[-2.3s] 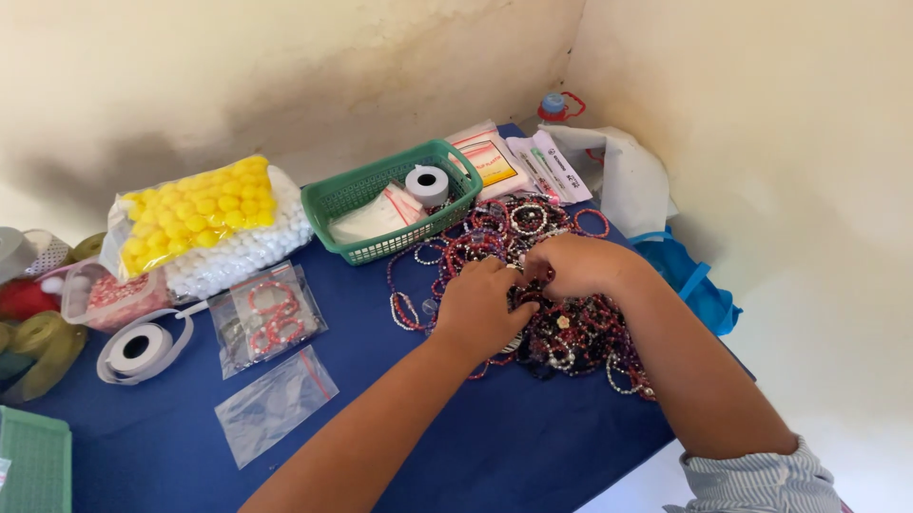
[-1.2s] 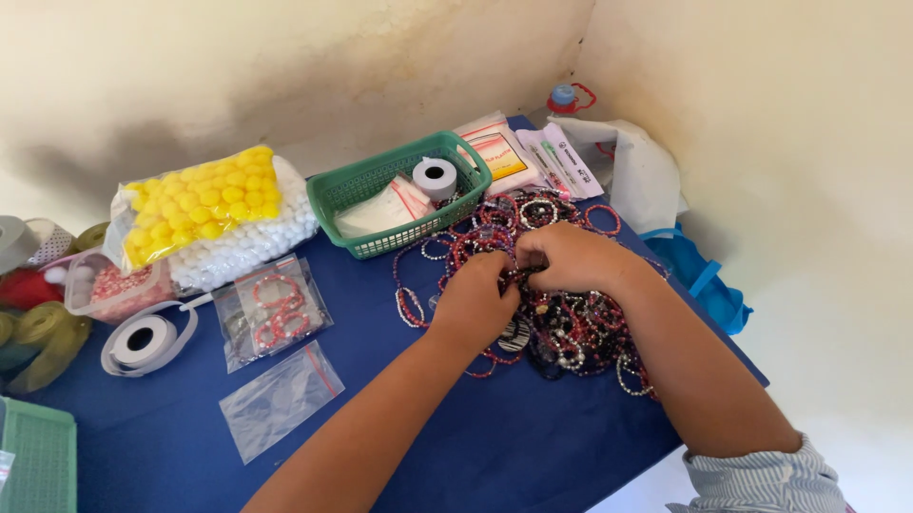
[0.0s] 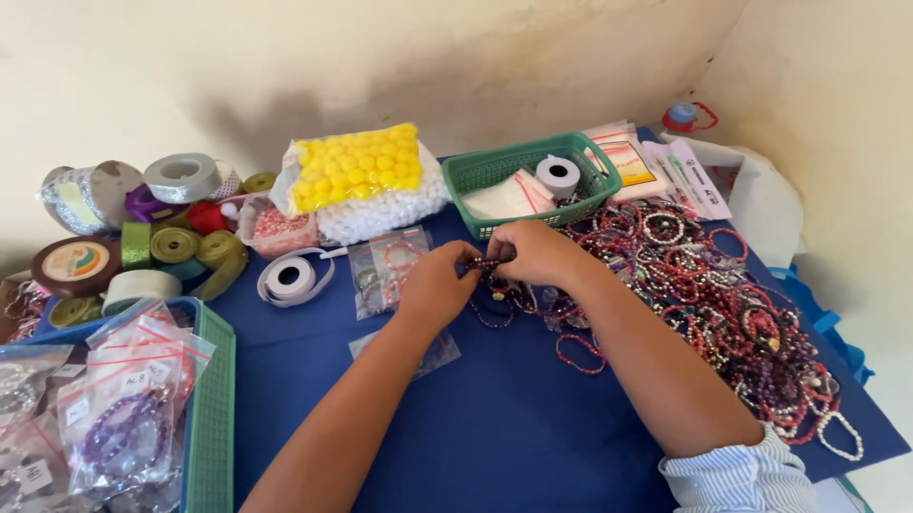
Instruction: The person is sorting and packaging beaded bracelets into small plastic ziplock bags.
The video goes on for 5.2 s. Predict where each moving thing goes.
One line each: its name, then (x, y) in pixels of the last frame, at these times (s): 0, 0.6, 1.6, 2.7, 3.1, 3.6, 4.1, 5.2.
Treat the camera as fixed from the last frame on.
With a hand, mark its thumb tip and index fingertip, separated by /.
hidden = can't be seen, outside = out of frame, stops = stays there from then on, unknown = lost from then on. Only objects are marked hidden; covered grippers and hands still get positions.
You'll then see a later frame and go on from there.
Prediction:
purple beaded bracelet: (489, 299) (490, 295) (483, 289) (452, 322) (424, 355) (425, 346) (427, 342) (442, 371)
clear ziplock bag: (421, 351) (421, 351) (421, 351) (421, 351) (421, 351) (421, 351) (421, 351) (398, 343)
bunch of dark bracelets with flower charm: (509, 289) (508, 282) (506, 285) (485, 281) (475, 279) stops
left hand: (479, 270)/(474, 260) (472, 270)/(473, 249) (468, 251)/(466, 235) (420, 299)/(420, 284) (381, 342)/(386, 325) (383, 358)/(398, 354) (410, 375)/(391, 371) (411, 371)/(391, 321)
right hand: (499, 274)/(494, 261) (516, 271)/(508, 258) (505, 277)/(497, 261) (450, 300)/(450, 290) (441, 335)/(434, 327) (450, 324)/(444, 318) (450, 320)/(447, 310) (424, 345)/(431, 332)

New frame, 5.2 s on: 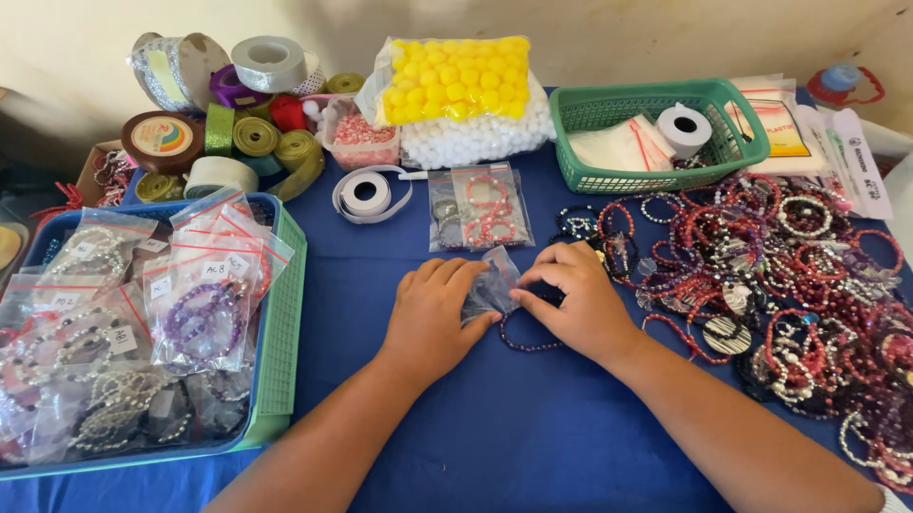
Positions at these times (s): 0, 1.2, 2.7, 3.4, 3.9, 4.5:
purple beaded bracelet: (529, 328) (529, 325) (538, 293) (530, 290) (532, 292) (535, 300)
clear ziplock bag: (482, 288) (480, 293) (509, 305) (522, 309) (523, 316) (533, 316)
left hand: (495, 320)/(483, 265) (498, 327)/(481, 253) (543, 347)/(513, 261) (537, 287)/(530, 261) (522, 282)/(519, 268) (516, 276)/(513, 264)
right hand: (514, 296)/(524, 284) (566, 332)/(561, 322) (547, 300)/(537, 288) (559, 266)/(558, 240) (554, 260)/(557, 240) (547, 261)/(551, 252)

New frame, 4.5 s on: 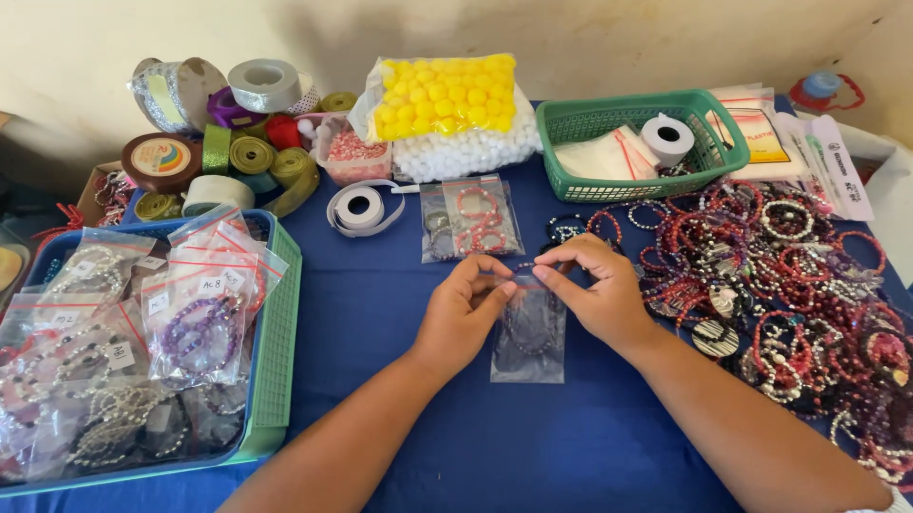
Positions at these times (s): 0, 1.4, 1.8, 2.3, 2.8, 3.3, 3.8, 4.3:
purple beaded bracelet: (528, 312) (523, 337) (512, 337) (507, 345) (514, 338) (527, 335) (534, 344) (539, 337)
clear ziplock bag: (528, 328) (521, 326) (512, 324) (507, 334) (514, 326) (529, 323) (536, 330) (537, 328)
left hand: (510, 288)/(506, 277) (496, 278)/(485, 258) (507, 282)/(481, 250) (512, 288)/(484, 253) (507, 284)/(480, 250) (508, 285)/(509, 283) (515, 291)/(514, 292) (519, 293)/(519, 284)
right hand: (539, 274)/(542, 264) (539, 281)/(535, 276) (540, 279)/(540, 252) (534, 288)/(535, 256) (541, 280)/(555, 259) (540, 282)/(549, 243) (535, 288)/(549, 253) (540, 280)/(559, 248)

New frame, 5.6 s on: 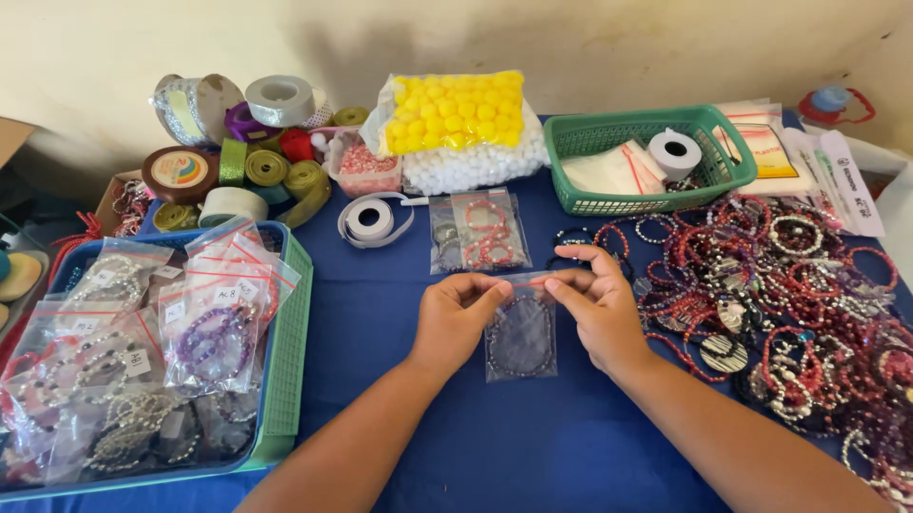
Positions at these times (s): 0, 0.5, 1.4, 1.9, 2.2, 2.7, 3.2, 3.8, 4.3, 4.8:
purple beaded bracelet: (521, 338) (529, 346) (522, 346) (517, 338) (529, 324) (515, 286) (511, 242) (509, 239) hidden hidden
clear ziplock bag: (521, 329) (529, 336) (522, 336) (517, 327) (527, 315) (513, 276) (511, 239) (509, 238) (506, 226) (506, 226)
left hand: (504, 288)/(506, 290) (508, 289)/(513, 292) (518, 296)/(518, 291) (501, 278)/(519, 287) (520, 304)/(520, 284) (496, 272)/(495, 251) (498, 249)/(481, 209) (499, 247)/(491, 232) (527, 229)/(525, 213) (594, 160)/(610, 149)
right hand: (555, 282)/(558, 252) (542, 292)/(558, 254) (542, 288)/(553, 252) (548, 280)/(554, 254) (562, 268)/(568, 248) (540, 288)/(544, 274) (532, 244)/(533, 225) (527, 250)/(527, 236) (559, 235)/(564, 227) (634, 165)/(640, 158)

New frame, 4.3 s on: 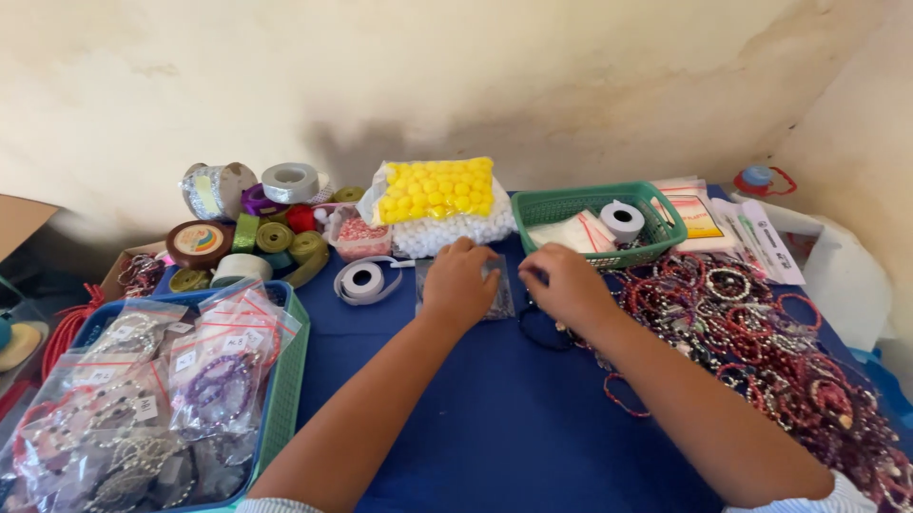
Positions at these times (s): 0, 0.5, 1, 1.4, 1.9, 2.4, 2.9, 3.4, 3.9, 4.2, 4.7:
clear ziplock bag: hidden hidden hidden hidden (579, 231) (575, 230) (550, 246) (482, 322) (462, 357) (463, 356) (447, 345)
left hand: (496, 274)/(494, 261) (551, 219)/(563, 210) (552, 231)/(556, 226) (551, 234)/(551, 230) (551, 231)/(552, 227) (547, 224)/(558, 223) (518, 241)/(531, 239) (442, 304)/(463, 288) (447, 346)/(444, 320) (460, 346)/(464, 322) (476, 346)/(472, 339)
right hand: (522, 278)/(526, 272) (584, 223)/(589, 217) (586, 238)/(582, 223) (591, 236)/(587, 223) (587, 227)/(591, 221) (592, 226)/(598, 217) (576, 238)/(576, 230) (524, 306)/(517, 295) (495, 342)/(489, 322) (493, 344)/(489, 319) (480, 347)/(483, 322)

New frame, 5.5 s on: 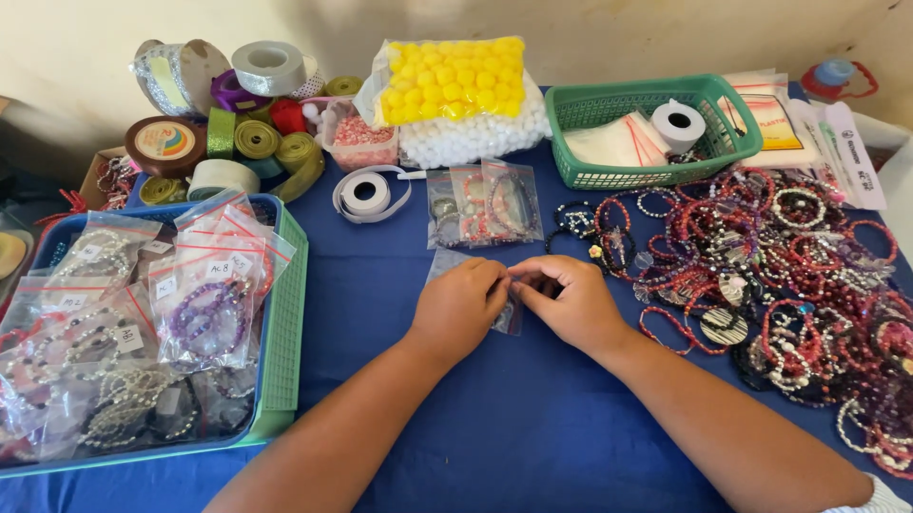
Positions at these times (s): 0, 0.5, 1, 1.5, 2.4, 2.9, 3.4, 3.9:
clear ziplock bag: (478, 291) (478, 291) (477, 292) (481, 293) (504, 307) (507, 306) (496, 304) (491, 297)
right hand: (515, 288)/(511, 273) (516, 289)/(510, 273) (515, 290)/(509, 274) (519, 289)/(514, 274) (518, 280)/(516, 269) (522, 279)/(521, 271) (510, 305)/(530, 270) (505, 328)/(513, 265)

